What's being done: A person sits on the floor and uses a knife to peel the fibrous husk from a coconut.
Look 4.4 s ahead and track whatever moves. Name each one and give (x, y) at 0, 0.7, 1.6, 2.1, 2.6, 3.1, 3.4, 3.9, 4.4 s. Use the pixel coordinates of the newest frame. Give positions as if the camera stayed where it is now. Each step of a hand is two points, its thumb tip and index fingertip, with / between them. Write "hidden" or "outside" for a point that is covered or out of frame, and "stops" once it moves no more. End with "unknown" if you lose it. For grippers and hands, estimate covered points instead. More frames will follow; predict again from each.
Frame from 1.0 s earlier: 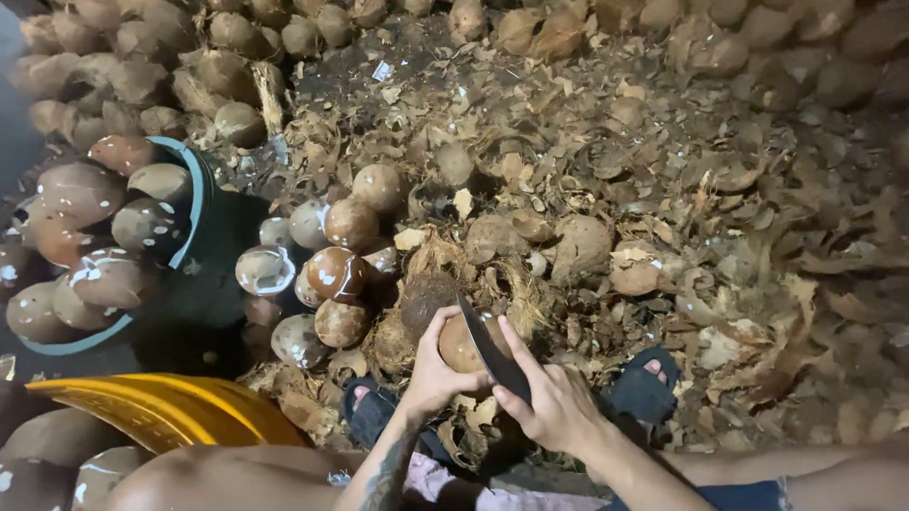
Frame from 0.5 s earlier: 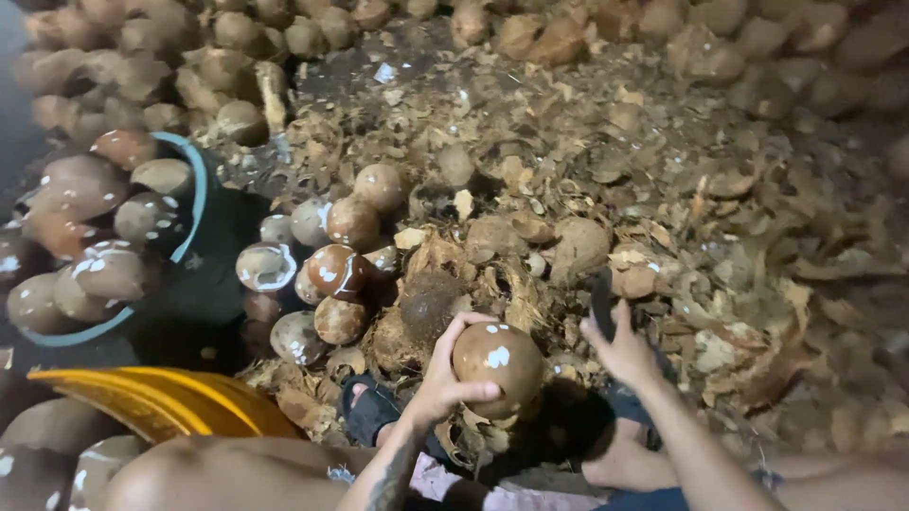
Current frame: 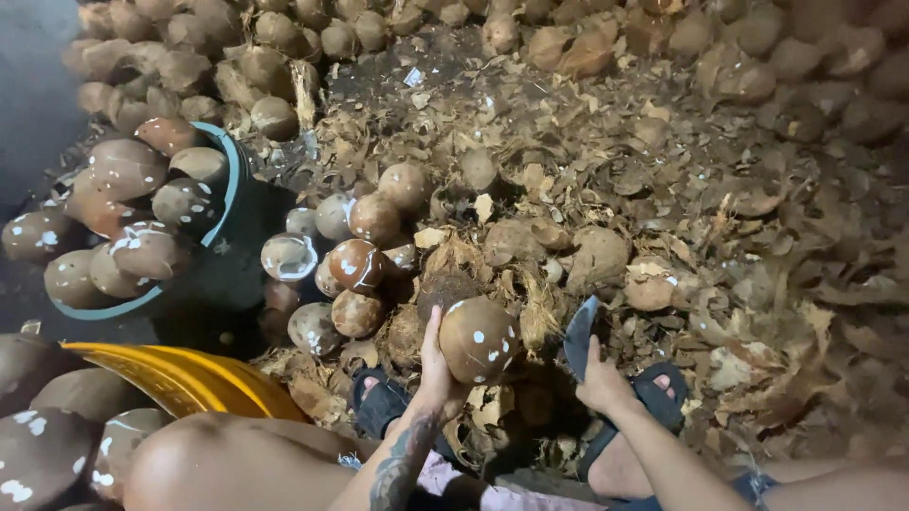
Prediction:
peeled brown coconut with white spots: (477, 339) (508, 360) (466, 207) (434, 204) stops
left hand: (435, 310)/(481, 314) (479, 321)/(493, 333) (337, 273)/(330, 251) (316, 249)/(309, 226) (360, 232)/(352, 208) (449, 255)/(442, 220) (454, 271)/(447, 233) (404, 272)/(406, 248) (410, 253)/(405, 226)
right hand: (580, 382)/(591, 340) (537, 318)/(529, 307) (456, 186)/(485, 177) (423, 217)/(449, 184) (511, 219)/(512, 212) (640, 365)/(643, 366) (652, 353)/(655, 357) (711, 294)/(701, 269) (703, 303)/(694, 275)

